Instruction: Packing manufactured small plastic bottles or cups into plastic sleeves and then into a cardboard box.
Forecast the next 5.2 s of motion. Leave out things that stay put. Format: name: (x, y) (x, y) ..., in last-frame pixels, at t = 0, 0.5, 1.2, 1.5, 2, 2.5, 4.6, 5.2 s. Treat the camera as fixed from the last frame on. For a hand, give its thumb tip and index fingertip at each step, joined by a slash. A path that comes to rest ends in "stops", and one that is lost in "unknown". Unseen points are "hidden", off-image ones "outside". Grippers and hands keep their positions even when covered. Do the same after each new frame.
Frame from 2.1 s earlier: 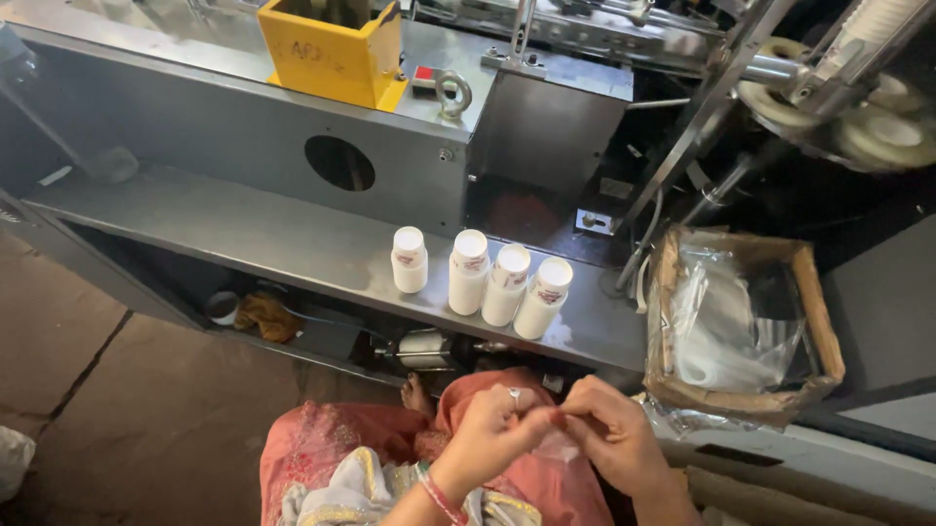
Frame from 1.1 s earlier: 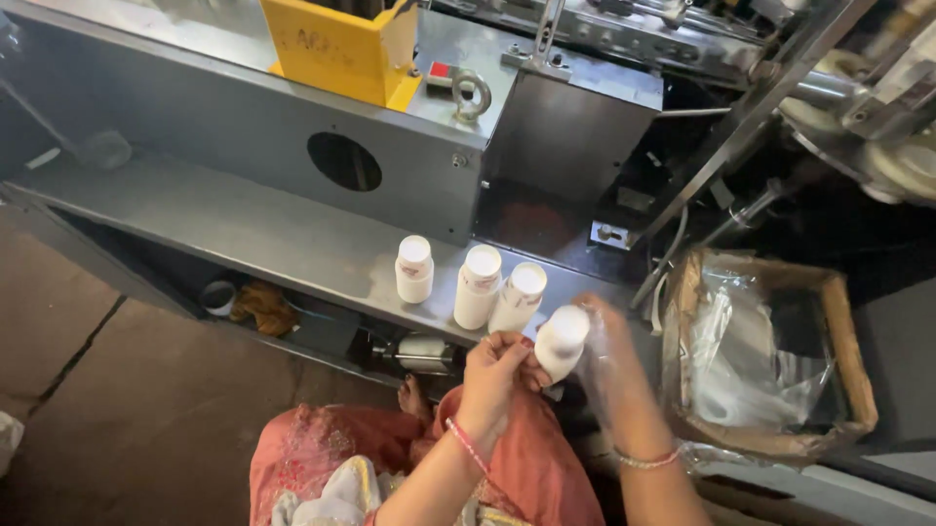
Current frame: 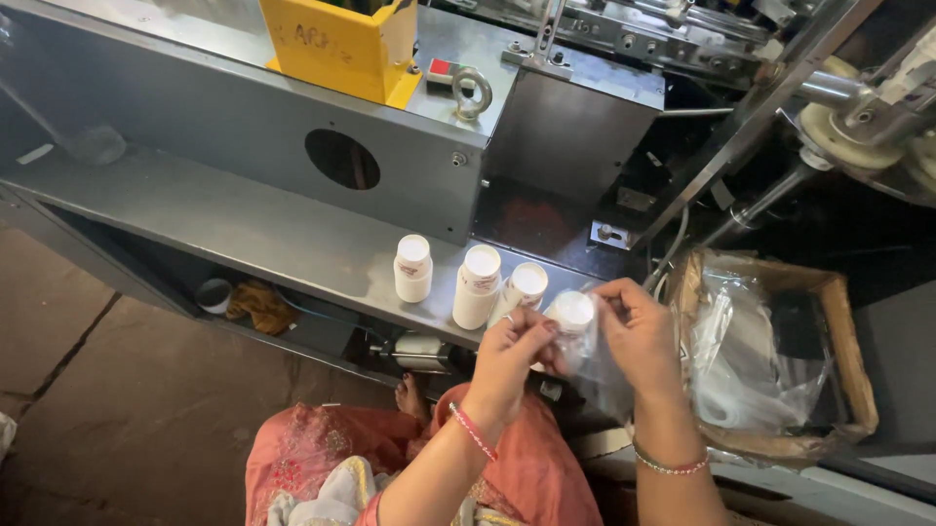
stack of white paper cups: (566, 327) (556, 340) (547, 446) (554, 487) (545, 493) hidden hidden hidden
clear plastic sleeve: (592, 358) (583, 360) (548, 443) (553, 472) (548, 488) hidden hidden hidden
long stack of white paper cups: outside outside outside outside outside outside outside (562, 324)
left hand: (553, 329)/(555, 336) (520, 351)/(521, 359) (543, 378)/(545, 382) (551, 399)/(556, 399) (589, 472)/(565, 448) (518, 354)/(520, 363) (576, 320)/(568, 324) (440, 314)/(444, 308)
right hand: (594, 300)/(592, 296) (576, 333)/(574, 327) (591, 392)/(593, 389) (568, 439)/(566, 431) (591, 484)/(600, 465) (839, 503)/(852, 486) outside (676, 314)/(673, 301)

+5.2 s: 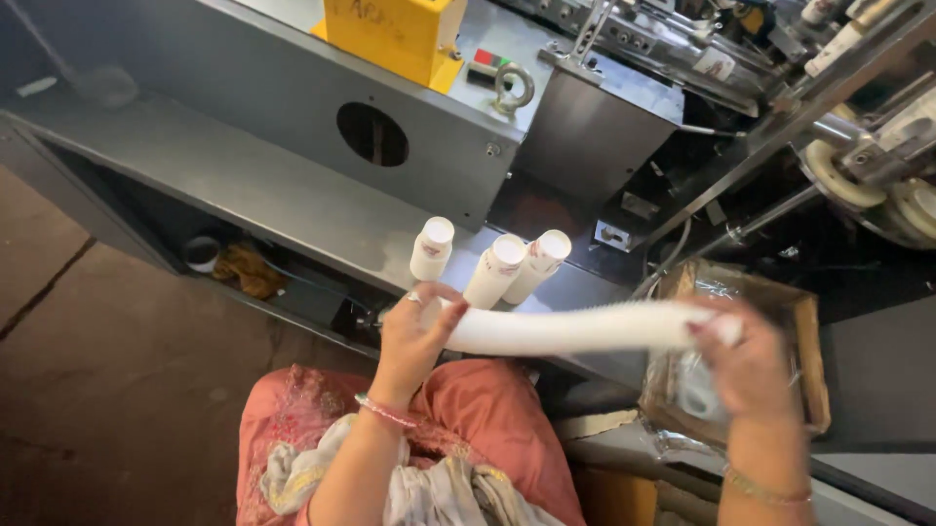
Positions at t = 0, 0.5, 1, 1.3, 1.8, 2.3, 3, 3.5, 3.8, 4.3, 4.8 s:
short stack of white paper cups: (431, 250) (431, 250) (431, 250) (431, 250) (431, 250) (431, 250) (431, 250) (431, 250) (424, 249) (519, 340) (554, 314)
long stack of white paper cups: (585, 327) (585, 281) (576, 253) (576, 251) (628, 251) (563, 303) (564, 298) (584, 358) (551, 328) (630, 327) hidden
left hand: (462, 304)/(463, 297) (524, 340)/(506, 305) (506, 312)/(499, 317) (521, 303)/(512, 323) (519, 305)/(512, 331) (526, 320)/(514, 343) (560, 325)/(541, 345) (452, 297)/(436, 303) (434, 276)/(409, 247) (510, 367)/(503, 327) (517, 344)/(512, 341)
right hand: (683, 326)/(681, 313) (588, 304)/(590, 252) (533, 285)/(541, 247) (536, 288)/(542, 250) (566, 279)/(578, 244) (541, 337)/(547, 309) (566, 320)/(576, 278) (583, 376)/(584, 331) (541, 348)/(546, 316) (613, 351)/(619, 298) (527, 342)/(548, 317)

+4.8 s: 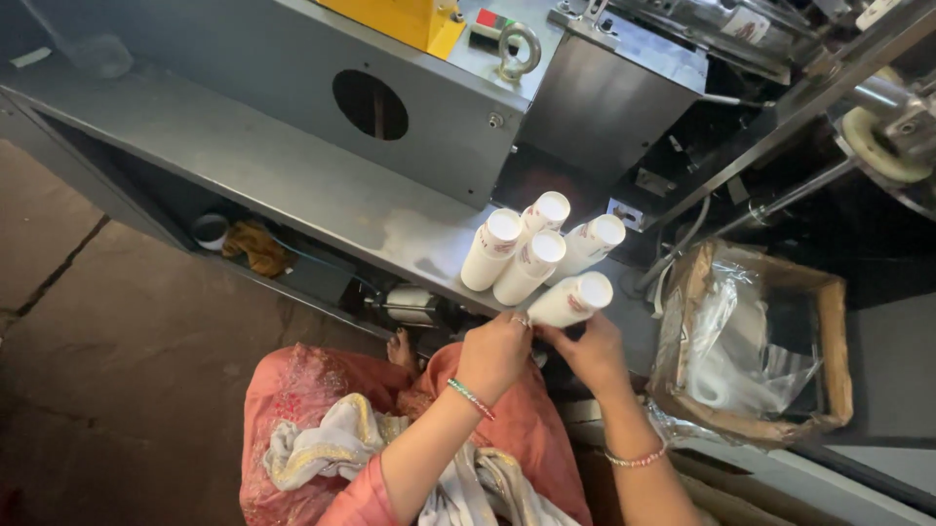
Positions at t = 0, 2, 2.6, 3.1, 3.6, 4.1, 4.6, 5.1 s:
short stack of white paper cups: (567, 302) (574, 280) (574, 280) (574, 280) (562, 275) (561, 273) (565, 276) (588, 267)
stack of white paper cups: (529, 267) (529, 267) (529, 267) (529, 267) (529, 267) (529, 267) (529, 267) (554, 242)
tall stack of white paper cups: hidden hidden (598, 363) (692, 303) (657, 249) (643, 241) (752, 260) (593, 317)
left hand: (529, 333)/(523, 329) (632, 356)/(621, 352) (519, 309)/(539, 320) (539, 288)/(560, 312) (552, 289)/(549, 308) (563, 292)/(552, 314) (555, 301)/(526, 310) (552, 301)/(541, 301)

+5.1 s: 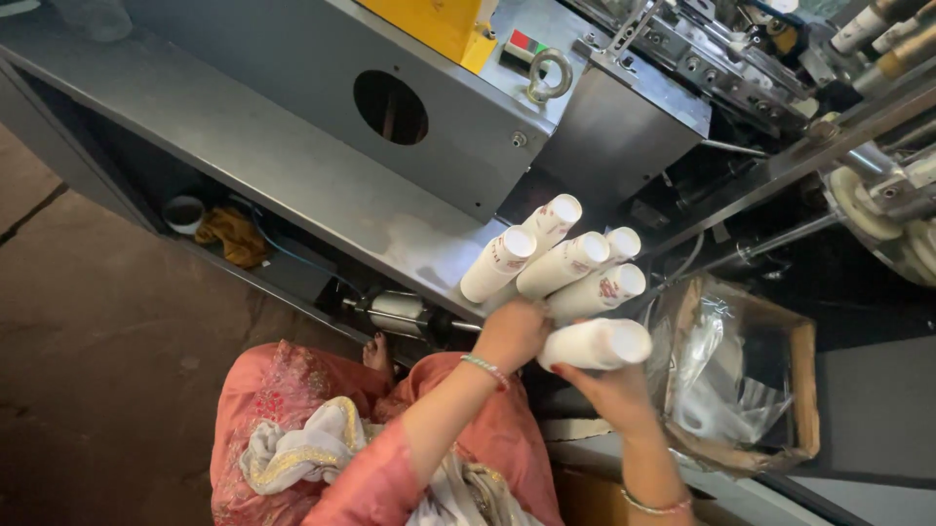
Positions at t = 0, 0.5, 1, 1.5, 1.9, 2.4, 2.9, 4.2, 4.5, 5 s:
short stack of white paper cups: (597, 294) (597, 294) (597, 294) (597, 294) (597, 294) (597, 294) (597, 294) (614, 301) (578, 315) (580, 311)
stack of white paper cups: (562, 266) (578, 252) stops
tall stack of white paper cups: (595, 345) (535, 292) (539, 283) (541, 286) (530, 284) stops
tiny stack of white paper cups: hidden hidden hidden hidden (624, 273) (514, 363) (428, 238) (453, 210) stops
clear plastic sleeve: hidden hidden hidden hidden hidden hidden hidden (578, 477) (585, 484) (580, 428)
left hand: (552, 325)/(540, 322) (488, 316)/(478, 320) (520, 303)/(499, 321) (535, 312)/(515, 334) (535, 310)/(519, 334) (525, 383)/(512, 350) (441, 255)/(422, 232) (572, 407)/(551, 412) (546, 417)/(542, 410) (560, 400)/(580, 383)
right hand: (560, 367)/(576, 332) (506, 324)/(521, 299) (543, 301)/(551, 263) (540, 307)/(542, 262) (581, 306)/(595, 256) (511, 391)/(515, 351) (727, 369)/(721, 362) (636, 319)/(652, 307) (596, 311)/(619, 298) (577, 418)/(576, 406)

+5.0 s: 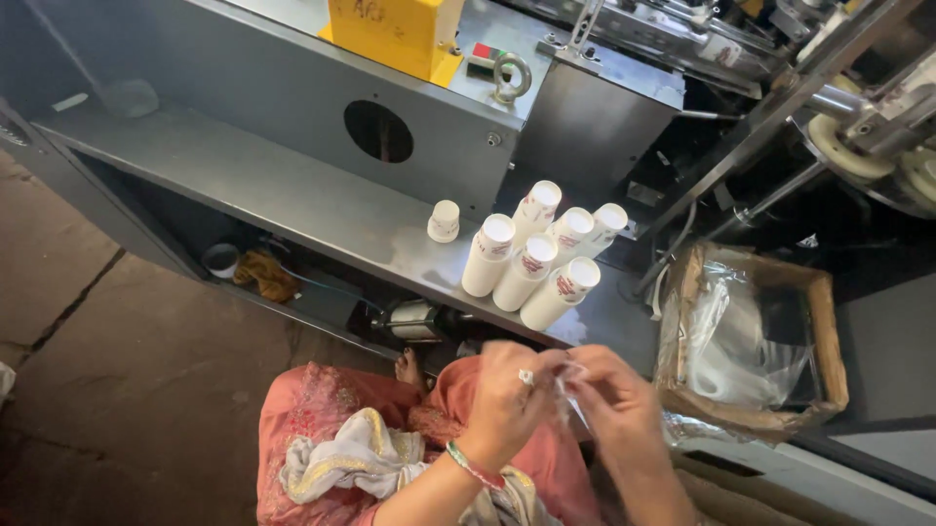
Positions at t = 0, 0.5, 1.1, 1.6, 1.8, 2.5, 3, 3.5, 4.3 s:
short stack of white paper cups: (559, 294) (559, 294) (567, 289) (540, 394) (570, 468) (712, 503) hidden hidden hidden
clear plastic sleeve: (573, 402) (579, 412) (662, 268) (542, 391) (570, 449) (713, 499) hidden hidden hidden
left hand: (551, 377)/(565, 358) (571, 401)/(556, 403) (542, 291)/(545, 289) (536, 326)/(539, 320) (563, 340)/(568, 334) (578, 464)/(581, 448) (460, 362)/(460, 361) (491, 444)/(486, 429) (513, 462)/(512, 458)
right hand: (570, 393)/(569, 382) (565, 370)/(568, 373) (583, 277)/(577, 262) (574, 327)/(573, 321) (587, 379)/(588, 372) (725, 520)/(746, 497) (749, 359)/(743, 349) (698, 337)/(705, 327) (768, 343)/(773, 338)

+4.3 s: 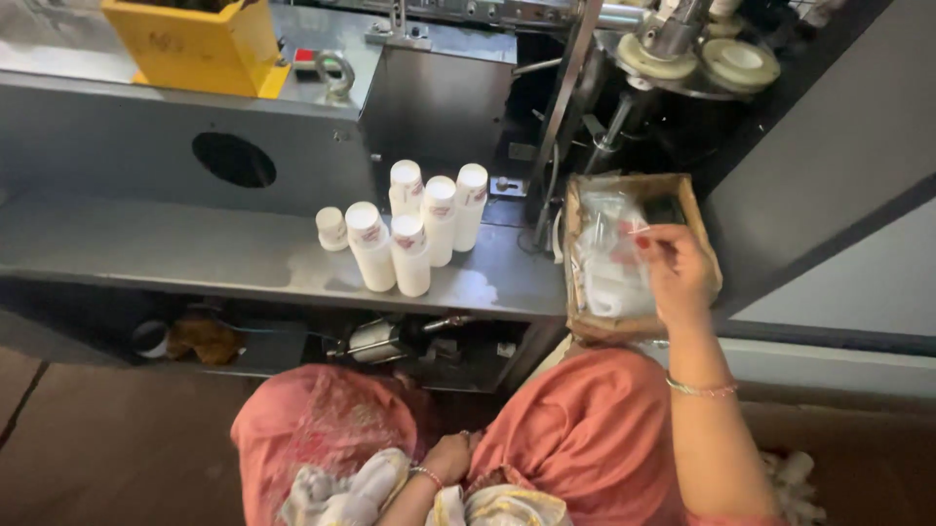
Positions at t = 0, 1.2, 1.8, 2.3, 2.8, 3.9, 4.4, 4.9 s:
stack of white paper cups: (439, 219) (439, 220) (437, 255) (437, 255) (437, 255) (510, 392) (750, 385) hidden
clear plastic sleeve: (617, 256) (440, 359) (472, 357) (484, 382) (480, 338) (515, 371) (750, 385) hidden
left hand: (479, 434)/(480, 432) (425, 300)/(418, 304) (451, 339)/(461, 321) (466, 338)/(463, 353) (450, 311)/(456, 307) (509, 378)/(514, 360) (492, 349)/(498, 352) (481, 354)/(484, 358)
right hand: (638, 245)/(639, 239) (443, 220)/(442, 200) (488, 314)/(475, 294) (499, 344)/(497, 350) (489, 278)/(492, 280) (526, 305)/(532, 294) (736, 376)/(754, 361) (677, 250)/(687, 247)

